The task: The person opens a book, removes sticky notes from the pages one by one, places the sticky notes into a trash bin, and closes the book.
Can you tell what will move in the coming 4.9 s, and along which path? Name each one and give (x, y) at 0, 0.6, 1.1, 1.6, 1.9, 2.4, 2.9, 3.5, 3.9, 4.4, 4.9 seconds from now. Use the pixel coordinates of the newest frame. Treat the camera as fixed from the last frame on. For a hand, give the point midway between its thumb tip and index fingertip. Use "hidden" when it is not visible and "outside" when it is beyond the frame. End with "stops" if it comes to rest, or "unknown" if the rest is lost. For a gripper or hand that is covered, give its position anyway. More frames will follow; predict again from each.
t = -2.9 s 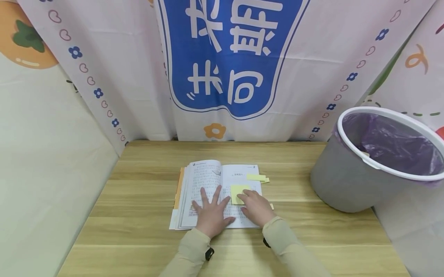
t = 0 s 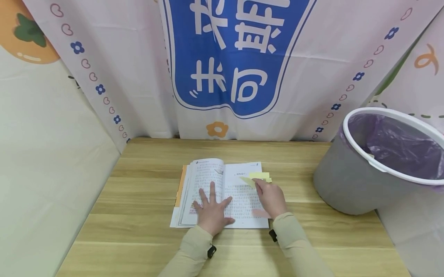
square yellow sticky note: (249, 182) (270, 173) (315, 157) (383, 139) (392, 136) (384, 140) hidden hidden hidden hidden hidden
right hand: (248, 182) (271, 176) (319, 161) (388, 143) (400, 139) (393, 142) (384, 146) (385, 136) (339, 150) (282, 183) (265, 189)

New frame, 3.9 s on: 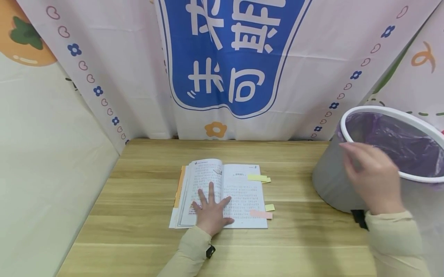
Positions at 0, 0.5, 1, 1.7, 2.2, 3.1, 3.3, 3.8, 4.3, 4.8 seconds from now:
narrow yellow sticky tab: (257, 178) (257, 178) (257, 178) (255, 177) (253, 177) (253, 176) (253, 176) (254, 175) (259, 168) (279, 156)
right hand: (336, 149) (281, 182) (264, 189) (254, 180) (251, 179) (252, 177) (252, 177) (251, 176) (257, 172) (278, 159)

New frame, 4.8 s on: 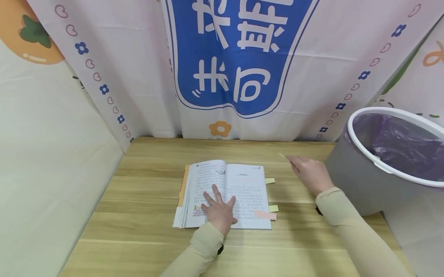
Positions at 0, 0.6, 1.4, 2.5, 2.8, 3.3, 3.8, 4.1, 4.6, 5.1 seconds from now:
narrow yellow sticky tab: (284, 157) (355, 140) (398, 138) hidden hidden hidden hidden hidden hidden hidden
right hand: (283, 160) (356, 144) (402, 140) (393, 139) (367, 155) (317, 186) (277, 207) (267, 215) (259, 218) (258, 218)

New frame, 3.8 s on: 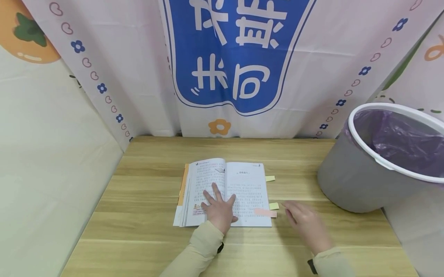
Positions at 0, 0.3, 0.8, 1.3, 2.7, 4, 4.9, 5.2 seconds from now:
narrow pink sticky tab: (266, 212) (266, 212) (261, 211) (260, 212) (260, 212) (262, 210) (274, 200) (285, 186)
right hand: (277, 205) (267, 213) (259, 216) (258, 216) (260, 216) (262, 212) (270, 200) (286, 190)

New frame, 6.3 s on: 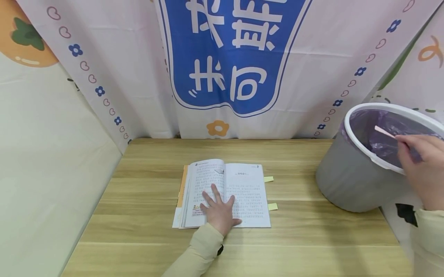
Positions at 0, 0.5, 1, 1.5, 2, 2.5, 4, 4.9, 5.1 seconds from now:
narrow pink sticky tab: (386, 133) (395, 129) (383, 145) hidden hidden hidden hidden hidden hidden
right hand: (393, 137) (404, 132) (399, 135) (399, 134) (397, 133) (331, 169) (261, 210) (266, 205) (267, 206)

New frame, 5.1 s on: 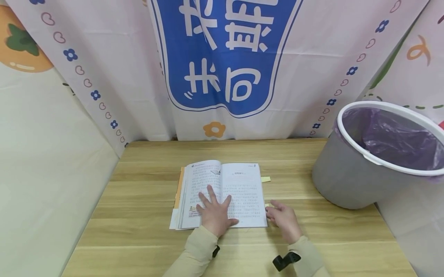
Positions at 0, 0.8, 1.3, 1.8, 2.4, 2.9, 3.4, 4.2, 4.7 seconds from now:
left hand: (228, 207) (225, 204) (194, 189) (178, 182) unknown
right hand: (263, 205) (257, 204) (252, 200) (248, 196) (251, 191) (251, 189) (247, 187) (203, 223) unknown

